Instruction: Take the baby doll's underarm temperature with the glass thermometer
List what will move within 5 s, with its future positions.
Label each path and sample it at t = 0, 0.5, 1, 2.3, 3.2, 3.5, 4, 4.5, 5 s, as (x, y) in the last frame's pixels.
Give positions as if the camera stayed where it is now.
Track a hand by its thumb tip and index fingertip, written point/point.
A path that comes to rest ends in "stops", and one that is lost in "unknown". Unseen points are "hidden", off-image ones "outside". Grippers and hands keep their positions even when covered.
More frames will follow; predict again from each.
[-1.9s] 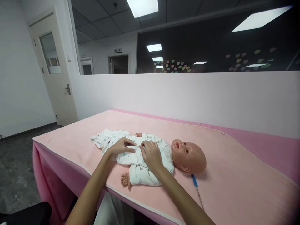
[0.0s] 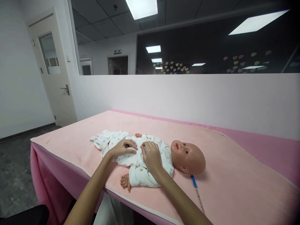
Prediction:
glass thermometer with blue end: (198, 193) (198, 193) (198, 193) (198, 193) (214, 215) (185, 144) (161, 108) (161, 107) (160, 113)
left hand: (136, 152)/(138, 150) (136, 152)/(138, 150) (137, 152)/(140, 150) (138, 150)/(137, 150) (160, 140)/(161, 140) (156, 134)/(158, 133) (147, 100)/(157, 104) (151, 104)/(152, 103) (148, 113)/(149, 112)
right hand: (142, 146)/(142, 149) (142, 146)/(143, 149) (143, 146)/(143, 148) (152, 154)/(151, 153) outside (205, 155)/(202, 164) (177, 113)/(174, 115) (179, 109)/(176, 109) (178, 110)/(172, 113)

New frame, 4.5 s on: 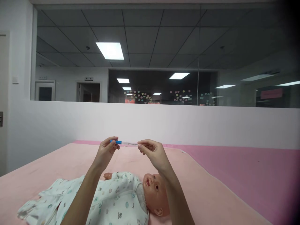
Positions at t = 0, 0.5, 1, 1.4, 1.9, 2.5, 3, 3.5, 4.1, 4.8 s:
glass thermometer with blue end: (125, 144) (124, 150) (118, 160) (116, 160) (149, 138) (156, 137) (131, 145) (161, 141) (125, 156) (146, 140)
left hand: (115, 141)/(117, 139) (112, 152)/(113, 150) (108, 159)/(110, 157) (107, 159)/(109, 156) (110, 163)/(115, 158) (107, 163)/(111, 162) (109, 164)/(113, 163) (110, 165)/(113, 164) (110, 165)/(113, 164) (112, 166)/(115, 165)
right hand: (139, 146)/(138, 145) (138, 147)/(135, 149) (130, 157)/(127, 158) (128, 161)/(125, 163) (149, 138)/(153, 153) (156, 135)/(162, 151) (141, 142)/(149, 155) (156, 137)/(160, 152) (142, 142)/(148, 159) (154, 139)/(159, 154)

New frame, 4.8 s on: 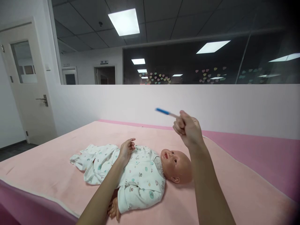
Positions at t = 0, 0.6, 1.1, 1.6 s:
glass thermometer with blue end: (170, 114) (177, 172) (198, 214) (203, 215)
left hand: (133, 139)/(135, 139) (153, 165)/(154, 163) (151, 162)/(154, 162) (149, 158)/(151, 159)
right hand: (179, 114)/(184, 129) (189, 171)/(205, 192) (215, 219)/(211, 218) (150, 157)/(145, 151)

